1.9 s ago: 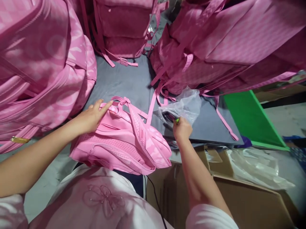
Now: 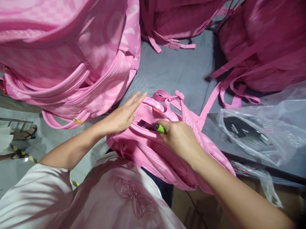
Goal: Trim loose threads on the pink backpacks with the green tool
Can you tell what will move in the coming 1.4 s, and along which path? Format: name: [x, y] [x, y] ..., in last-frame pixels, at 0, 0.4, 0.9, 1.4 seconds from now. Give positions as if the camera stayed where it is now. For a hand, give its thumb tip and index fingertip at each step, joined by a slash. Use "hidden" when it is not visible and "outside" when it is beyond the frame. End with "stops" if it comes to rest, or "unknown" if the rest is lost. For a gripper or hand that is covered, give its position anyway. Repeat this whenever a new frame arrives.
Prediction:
pink patterned backpack: [167, 149] [162, 148] [162, 147] [158, 147]
green thread trimming tool: [160, 128] [144, 130] [130, 116] [126, 125]
left hand: [135, 114]/[146, 95] [130, 123]/[129, 106] [129, 125]/[124, 105] [122, 125]/[122, 106]
right hand: [161, 132]/[158, 133] [153, 129]/[152, 134] [131, 119]/[130, 115] [129, 121]/[128, 120]

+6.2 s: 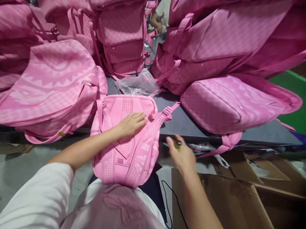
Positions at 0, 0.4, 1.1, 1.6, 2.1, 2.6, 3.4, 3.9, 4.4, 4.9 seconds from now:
pink patterned backpack: [125, 140] [128, 133] [130, 126] [128, 124] [128, 123] [129, 122] [138, 136] [141, 155] [139, 150] [137, 145]
green thread trimming tool: [160, 145] [141, 151] [174, 138] [163, 131] [163, 130] [163, 129] [186, 144] [141, 140] [143, 140] [147, 133]
left hand: [140, 126]/[144, 123] [153, 123]/[148, 120] [148, 129]/[145, 121] [148, 126]/[145, 129] [148, 126]/[145, 130] [148, 126]/[145, 129] [153, 137]/[151, 131] [128, 127]/[129, 126] [129, 129]/[131, 112] [129, 125]/[134, 109]

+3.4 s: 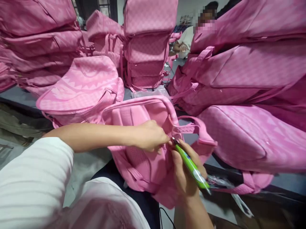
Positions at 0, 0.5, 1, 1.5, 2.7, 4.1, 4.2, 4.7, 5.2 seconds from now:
pink patterned backpack: [143, 146] [143, 167] [141, 162] [140, 156] [138, 152] [139, 152] [138, 153] [139, 154] [141, 157]
green thread trimming tool: [190, 165] [146, 152] [148, 152] [153, 147] [143, 143] [143, 144] [141, 142] [139, 144] [134, 142]
left hand: [159, 152]/[157, 145] [136, 136]/[137, 136] [136, 139]/[141, 124] [137, 136]/[145, 122] [140, 134]/[144, 124] [138, 134]/[144, 125] [140, 135]/[144, 125] [129, 138]/[135, 116] [124, 135]/[134, 117]
right hand: [172, 152]/[177, 142] [139, 144]/[137, 136] [139, 148]/[138, 141] [144, 142]/[147, 142] [139, 143]/[137, 140] [137, 142]/[137, 140] [136, 141]/[136, 139] [133, 141]/[133, 139] [129, 140]/[129, 136]

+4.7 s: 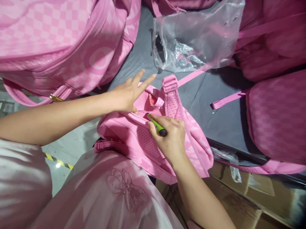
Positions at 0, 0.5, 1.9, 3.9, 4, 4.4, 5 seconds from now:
green thread trimming tool: [157, 125] [149, 122] [145, 117] hidden [190, 96] [183, 90] [193, 83]
left hand: [140, 111]/[156, 74] [133, 107]/[153, 76] [132, 101]/[153, 79] [130, 100]/[149, 82] [130, 101]/[149, 83] [130, 101]/[148, 82] [129, 99]/[145, 81]
right hand: [149, 121]/[149, 116] [142, 119]/[141, 112] [138, 115]/[137, 109] [198, 100]/[197, 101] [189, 96]/[192, 97] [181, 90]/[184, 91] [187, 85]/[192, 82]

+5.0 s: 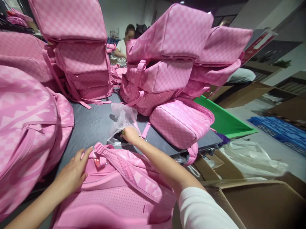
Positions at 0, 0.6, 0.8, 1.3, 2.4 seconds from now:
pink patterned backpack: [117, 191] [113, 214] outside outside [111, 208]
green thread trimming tool: [123, 133] [128, 162] [133, 188] [126, 180] [82, 175]
small black tag: hidden [130, 144] [117, 169] [107, 182] hidden
left hand: [83, 169]/[91, 148] [86, 170]/[91, 146] [101, 166]/[102, 156] [91, 190]/[90, 185] [70, 192]/[71, 187]
right hand: [120, 136]/[123, 132] [130, 143]/[124, 144] [125, 176]/[116, 177] [117, 177]/[115, 181] [81, 179]/[83, 177]

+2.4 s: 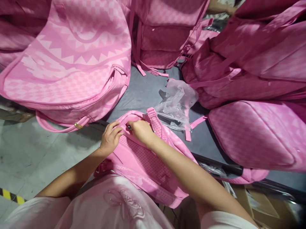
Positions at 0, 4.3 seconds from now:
pink patterned backpack: [146, 159] outside
left hand: [120, 132]/[121, 130] [108, 97]/[92, 82]
right hand: [129, 128]/[128, 128] [187, 149]/[191, 133]

